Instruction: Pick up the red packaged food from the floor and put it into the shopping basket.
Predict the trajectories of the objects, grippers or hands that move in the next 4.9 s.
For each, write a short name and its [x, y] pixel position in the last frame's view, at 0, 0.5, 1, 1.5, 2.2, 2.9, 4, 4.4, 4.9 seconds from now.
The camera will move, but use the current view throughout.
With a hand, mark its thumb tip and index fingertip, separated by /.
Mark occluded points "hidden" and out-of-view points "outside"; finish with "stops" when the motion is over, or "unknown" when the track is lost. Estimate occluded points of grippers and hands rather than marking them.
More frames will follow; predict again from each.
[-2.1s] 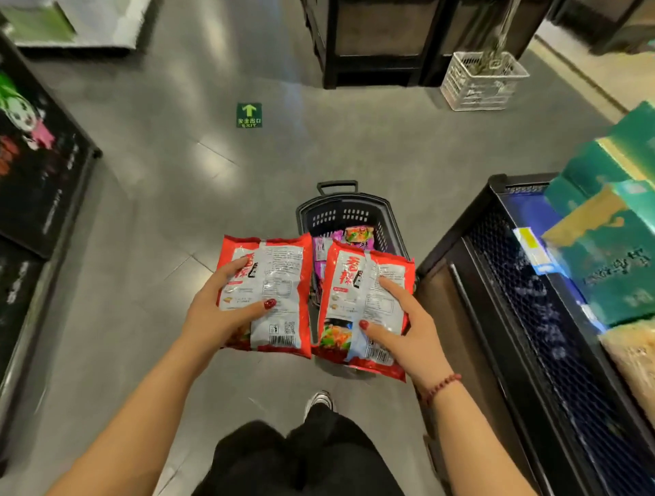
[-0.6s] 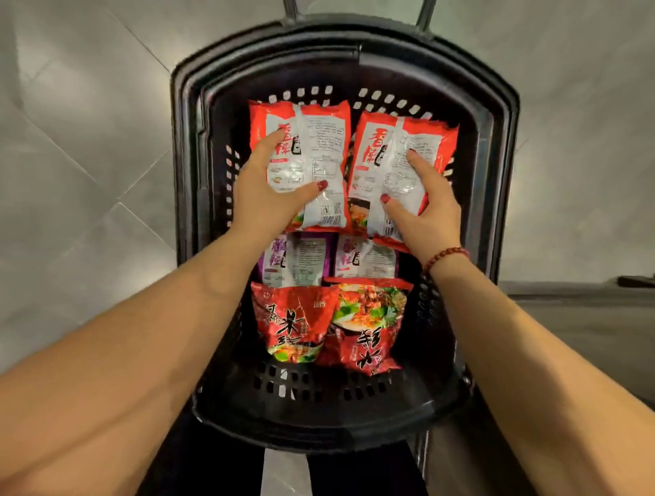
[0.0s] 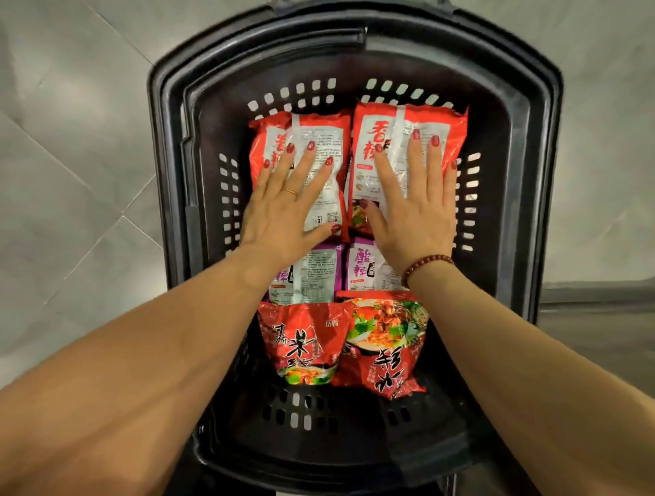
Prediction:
red noodle packet with white back label: [302, 176] [309, 159] stops
right hand: [369, 198]/[386, 148] [407, 214]/[438, 161] unknown

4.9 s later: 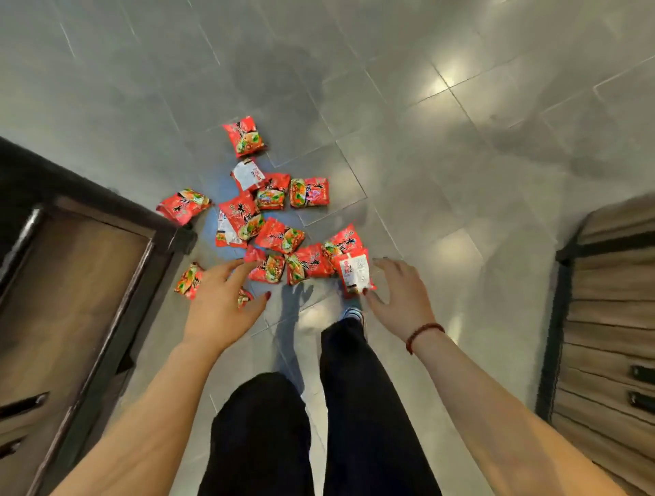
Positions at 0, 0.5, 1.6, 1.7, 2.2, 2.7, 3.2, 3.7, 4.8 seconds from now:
red noodle packet with black lettering: [309, 264] [309, 264] [300, 246] [289, 232] [171, 147] [93, 343] outside hidden hidden
red noodle packet with white back label: [354, 272] [354, 272] [343, 245] [337, 230] [252, 123] [179, 236] outside hidden hidden
left hand: [264, 295]/[251, 271] [313, 263]/[307, 241] [304, 248]/[288, 219] [293, 235]/[272, 204] [180, 138]/[110, 92] [118, 333]/outside outside unknown
right hand: [369, 292]/[374, 265] [358, 266]/[364, 250] [330, 252]/[346, 226] [325, 238]/[340, 211] [237, 141]/[259, 85] [169, 269]/[131, 183] outside unknown

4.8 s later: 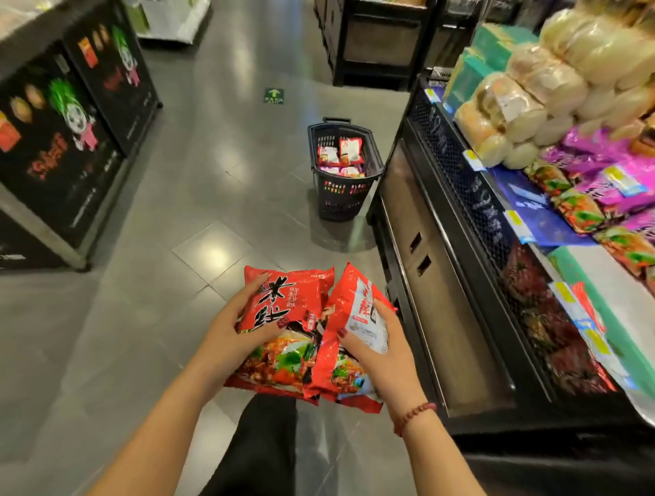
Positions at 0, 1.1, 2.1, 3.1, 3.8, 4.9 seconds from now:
red noodle packet with black lettering: [281, 329] [311, 91] [333, 106] [332, 159] [334, 143] hidden
red noodle packet with white back label: [354, 337] [346, 103] [362, 121] [353, 166] stops
left hand: [285, 322]/[265, 275] [313, 96]/[304, 74] [336, 112]/[326, 106] [338, 166]/[336, 162] [334, 150]/[337, 147] [379, 152]/[392, 162]
right hand: [338, 338]/[365, 299] [336, 94]/[349, 95] [354, 117]/[365, 113] [344, 167]/[346, 158] [353, 150]/[358, 146] [359, 176]/[371, 194]

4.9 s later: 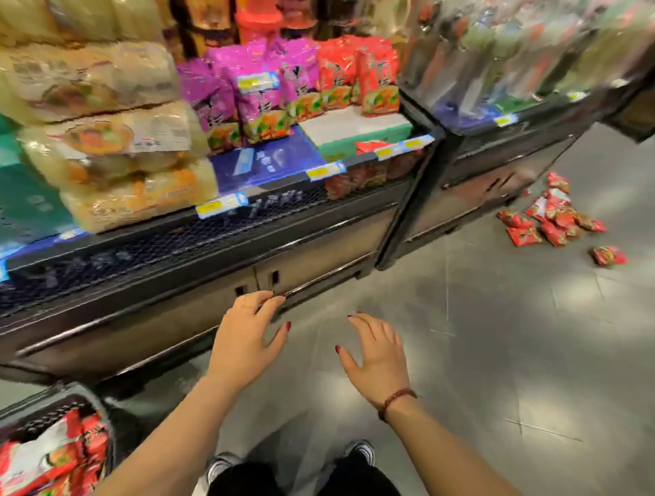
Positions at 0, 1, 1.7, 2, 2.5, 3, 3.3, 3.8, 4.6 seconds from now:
red noodle packet with black lettering: [515, 219] [515, 219] [515, 219] [515, 219] [515, 219] [515, 219] [515, 219] [513, 220] [562, 199]
red noodle packet with black lettering: [554, 234] [554, 234] [554, 234] [554, 234] [554, 234] [554, 234] [554, 234] [549, 235] [586, 198]
left hand: [287, 325]/[280, 305] [601, 210]/[611, 195] outside outside [653, 132]/[645, 131] [601, 160]/[588, 157] [555, 194]/[544, 188] [520, 218]/[506, 212] [563, 199]/[560, 188]
right hand: [341, 345]/[349, 321] outside outside outside outside [639, 177]/[636, 174] [592, 208]/[589, 204] [553, 236]/[549, 228] [589, 197]/[589, 194]

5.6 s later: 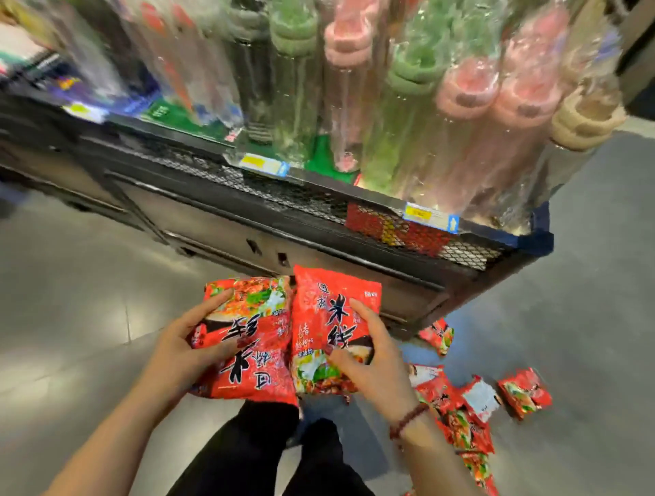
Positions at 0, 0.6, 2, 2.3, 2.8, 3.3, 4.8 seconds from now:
red noodle packet with black lettering: [246, 339] outside outside outside outside outside outside
red noodle packet with black lettering: [334, 330] outside outside outside outside outside outside
left hand: [240, 349]/[235, 294] outside outside outside outside outside outside
right hand: [324, 354]/[344, 306] [11, 349]/outside outside outside outside outside outside

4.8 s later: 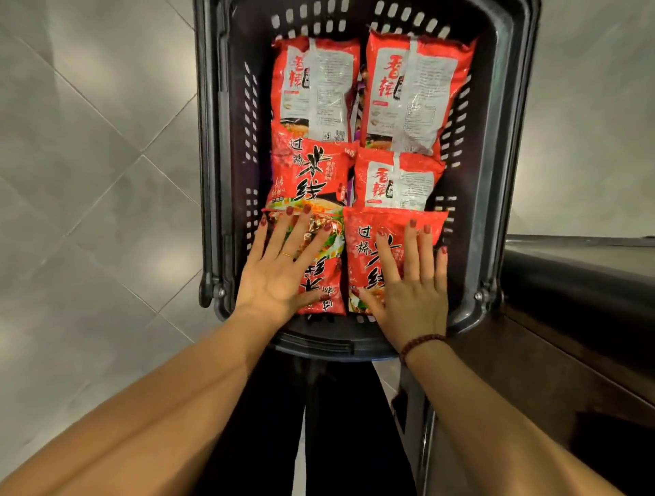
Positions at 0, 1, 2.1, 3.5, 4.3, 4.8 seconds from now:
red noodle packet with black lettering: [305, 261] [286, 405] hidden hidden hidden hidden
red noodle packet with black lettering: [393, 260] [518, 494] hidden hidden hidden hidden
left hand: [323, 293]/[320, 223] outside/[488, 458] unknown
right hand: [360, 288]/[387, 232] outside unknown

